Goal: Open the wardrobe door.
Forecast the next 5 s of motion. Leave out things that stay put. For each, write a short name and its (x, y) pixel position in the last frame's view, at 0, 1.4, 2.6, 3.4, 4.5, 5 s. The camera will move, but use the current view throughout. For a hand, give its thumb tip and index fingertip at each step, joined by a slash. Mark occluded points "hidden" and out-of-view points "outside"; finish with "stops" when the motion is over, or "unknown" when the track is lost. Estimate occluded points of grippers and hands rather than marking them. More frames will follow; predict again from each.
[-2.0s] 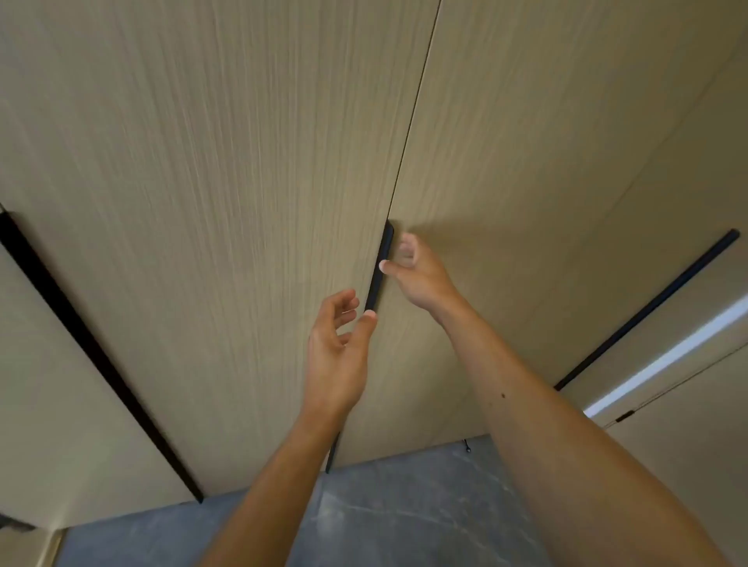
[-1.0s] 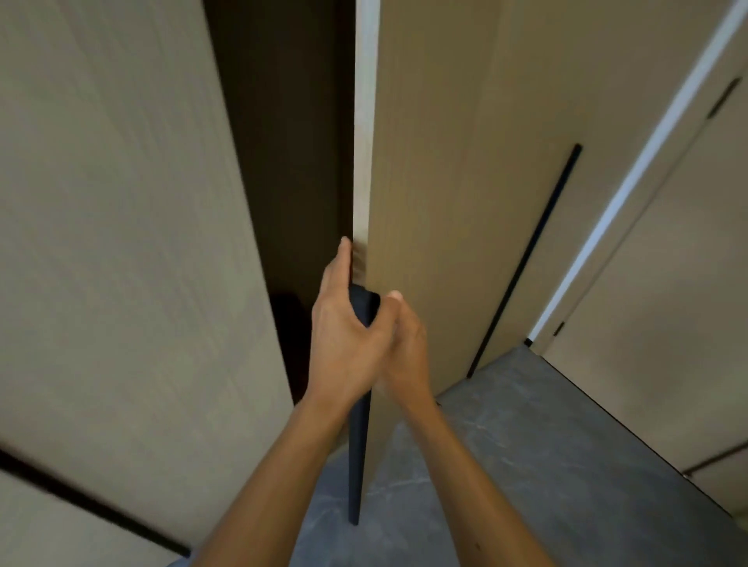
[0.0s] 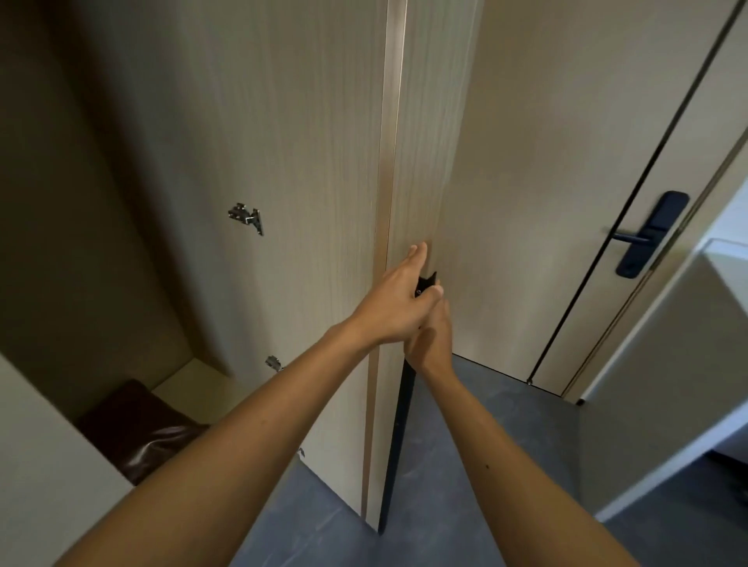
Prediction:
wooden wardrobe door with black handle: (345, 240) (299, 322) stops
plain wooden wardrobe door: (47, 462) (47, 462) outside hidden hidden outside
left hand: (436, 284)/(418, 240) (162, 266)/(145, 226) (6, 520)/outside unknown
right hand: (413, 310)/(424, 290) (178, 354)/(188, 321) outside unknown

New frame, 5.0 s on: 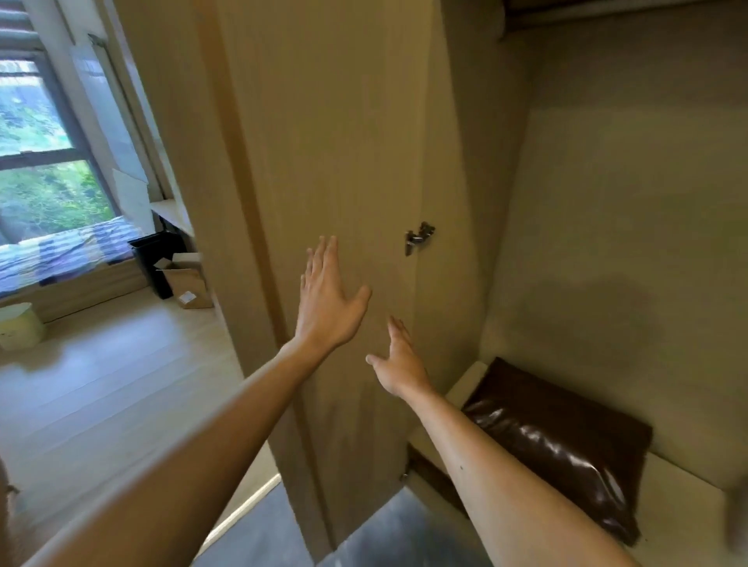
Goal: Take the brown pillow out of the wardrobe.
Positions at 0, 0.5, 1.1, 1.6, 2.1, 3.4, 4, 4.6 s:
brown leather pillow: (561, 438) (561, 438) (561, 438) (539, 439) (539, 453) (536, 499) (535, 497) (525, 518)
left hand: (364, 285)/(328, 238) (548, 366)/(521, 321) (577, 441)/(562, 403) (559, 496)/(549, 459) (566, 509)/(557, 471) (515, 488)/(491, 449) (519, 458)/(495, 443) (502, 488)/(495, 473)
right hand: (366, 351)/(390, 313) (561, 407)/(593, 386) (615, 479)/(645, 475) (602, 518)/(623, 507) (588, 531)/(596, 524) (575, 521)/(594, 537) (572, 494)/(601, 506) (566, 509)/(574, 523)

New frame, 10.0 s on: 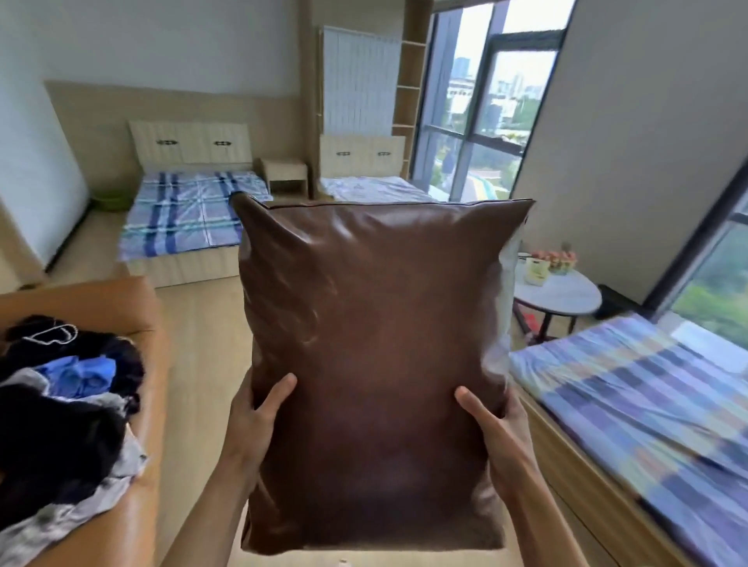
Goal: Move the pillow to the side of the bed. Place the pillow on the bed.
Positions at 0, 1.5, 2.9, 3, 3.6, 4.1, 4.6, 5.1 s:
brown leather pillow: (378, 374) (338, 166) (337, 133) (338, 131) (336, 126) (339, 129) (347, 130) (355, 142)
left hand: (290, 373)/(284, 356) (316, 158)/(311, 160) (324, 128)/(320, 131) (325, 126)/(322, 129) (326, 122)/(323, 120) (330, 122)/(329, 123) (340, 122)/(341, 123) (350, 135)/(349, 136)
right hand: (455, 391)/(473, 370) (359, 171)/(366, 173) (350, 134)/(356, 139) (352, 133)/(357, 138) (348, 132)/(351, 134) (347, 135)/(351, 137) (353, 135)/(357, 142) (358, 145)/(361, 151)

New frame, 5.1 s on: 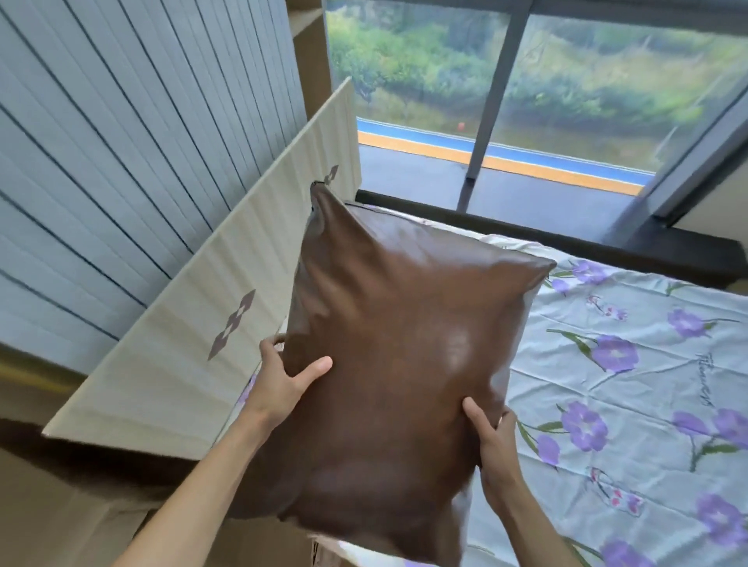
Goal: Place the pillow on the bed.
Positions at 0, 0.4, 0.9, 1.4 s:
brown leather pillow: (395, 374) (362, 341) (343, 313) (343, 327)
left hand: (329, 361)/(295, 338) (330, 314)/(310, 303) (321, 285)/(305, 282) (339, 327)/(326, 295)
right hand: (456, 402)/(480, 403) (404, 349)/(423, 359) (370, 311)/(384, 311) (357, 332)/(388, 310)

